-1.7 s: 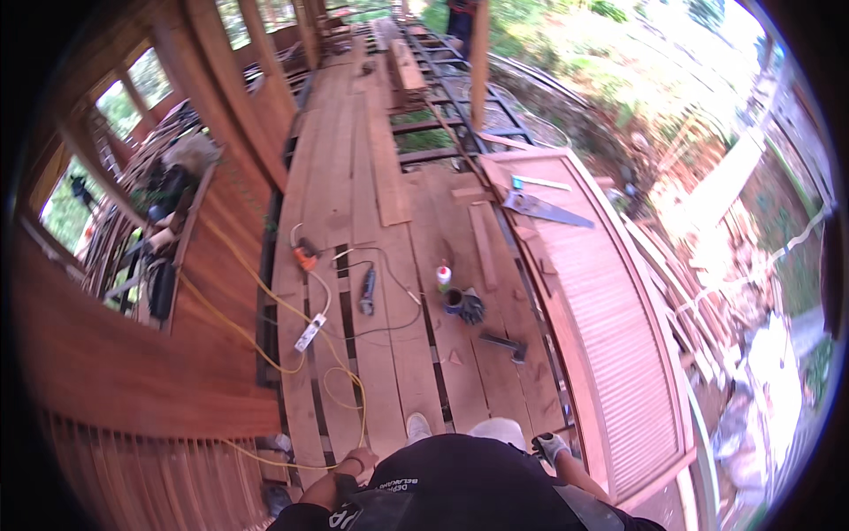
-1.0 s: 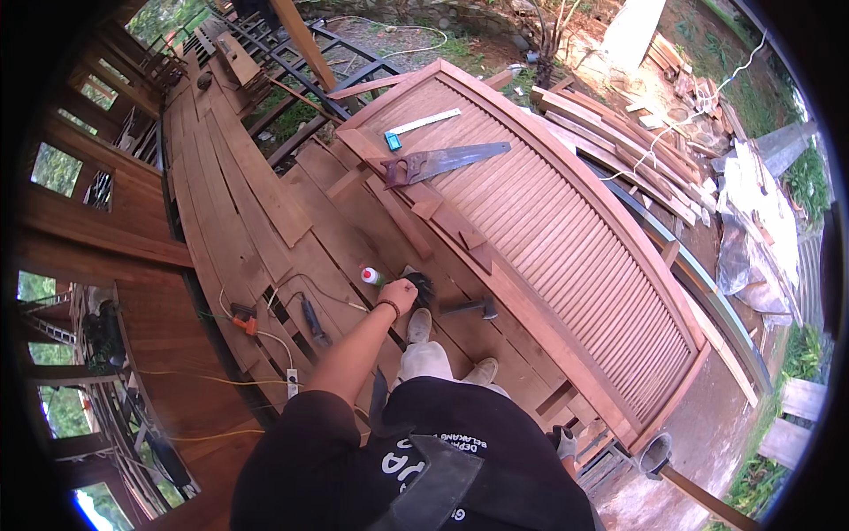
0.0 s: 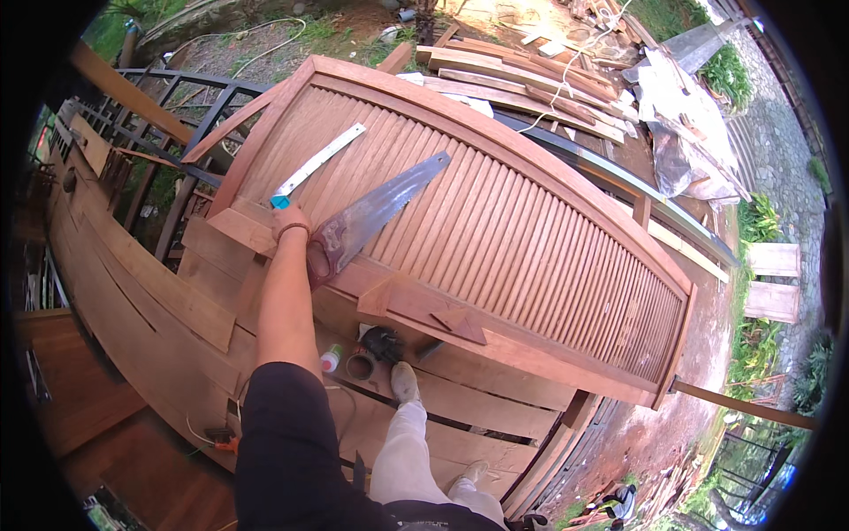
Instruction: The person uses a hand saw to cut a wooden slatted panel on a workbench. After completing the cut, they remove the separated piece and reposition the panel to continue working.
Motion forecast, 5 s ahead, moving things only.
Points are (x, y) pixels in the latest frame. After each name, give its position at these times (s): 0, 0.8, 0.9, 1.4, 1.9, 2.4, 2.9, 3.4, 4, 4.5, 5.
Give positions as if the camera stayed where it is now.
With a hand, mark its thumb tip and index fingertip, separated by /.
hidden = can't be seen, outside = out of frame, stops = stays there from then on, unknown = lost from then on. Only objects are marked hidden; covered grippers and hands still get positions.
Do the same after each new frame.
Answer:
steel try square with teal handle: (313, 165) (437, 255) (514, 346) (575, 528) (602, 509) (644, 472) (657, 410) (653, 384) (664, 375) (665, 357) (669, 364)
left hand: (302, 210)/(296, 207) (389, 294)/(391, 285) (444, 367)/(448, 359) (537, 515)/(536, 509) (566, 518)/(564, 505) (615, 484)/(609, 472) (623, 441)/(617, 435) (622, 416)/(617, 411) (638, 403)/(634, 400) (639, 389)/(634, 384) (643, 389)/(642, 383)
right hand: (525, 519)/(522, 518) (506, 486)/(501, 484) (516, 468)/(510, 463) (537, 527)/(531, 518) (565, 511)/(559, 503) (614, 498)/(611, 493) (623, 468)/(619, 467) (639, 429)/(635, 430) (631, 419)/(628, 420) (633, 416)/(626, 416) (638, 416)/(632, 416)

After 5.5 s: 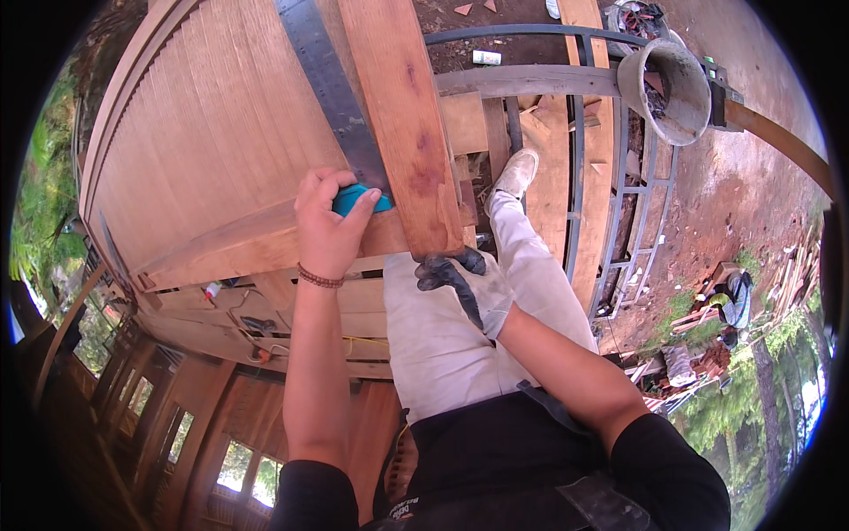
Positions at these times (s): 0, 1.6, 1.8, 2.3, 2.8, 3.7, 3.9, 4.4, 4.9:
steel try square with teal handle: (345, 113) (383, 93) (377, 94) (377, 91) (381, 89) stops
left hand: (373, 196)/(355, 184) (405, 187)/(386, 178) (388, 187)/(381, 174) (391, 186)/(379, 175) (392, 182)/(381, 175) (407, 183)/(382, 177) stops
right hand: (437, 260)/(426, 258) (472, 249)/(459, 249) (471, 244)/(458, 244) (469, 247)/(458, 243) (552, 112)/(540, 111) outside stops

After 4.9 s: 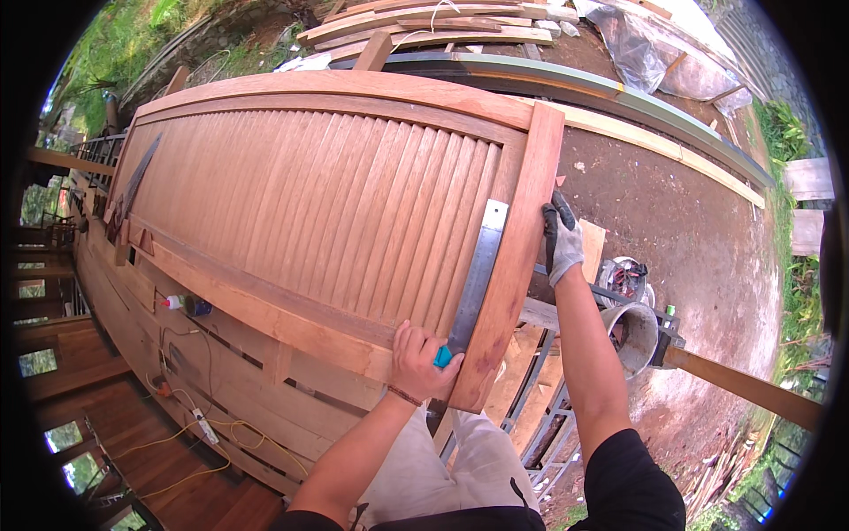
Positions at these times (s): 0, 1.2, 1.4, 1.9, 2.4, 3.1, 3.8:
left hand: (458, 356)/(443, 343) (458, 356)/(444, 343) (455, 354)/(441, 342) (452, 346)/(446, 342) (451, 343)/(444, 341) (451, 345)/(444, 341) (443, 346)/(435, 341)

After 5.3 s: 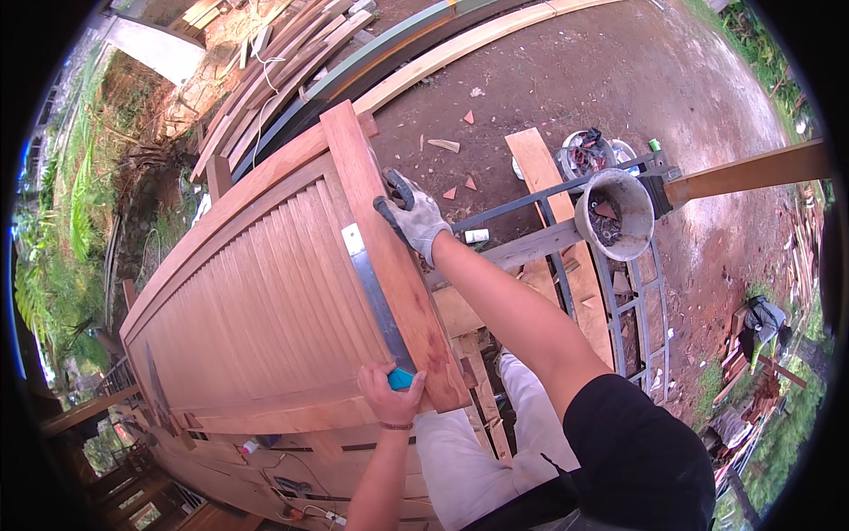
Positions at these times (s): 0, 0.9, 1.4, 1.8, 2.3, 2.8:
steel try square with teal handle: (379, 308) (375, 306) (374, 306) (376, 306) (377, 305) (397, 304)
right hand: (380, 202)/(392, 174) (372, 187)/(378, 161) (370, 187)/(375, 161) (370, 187)/(376, 163) (372, 186)/(378, 160) (384, 173)/(395, 151)

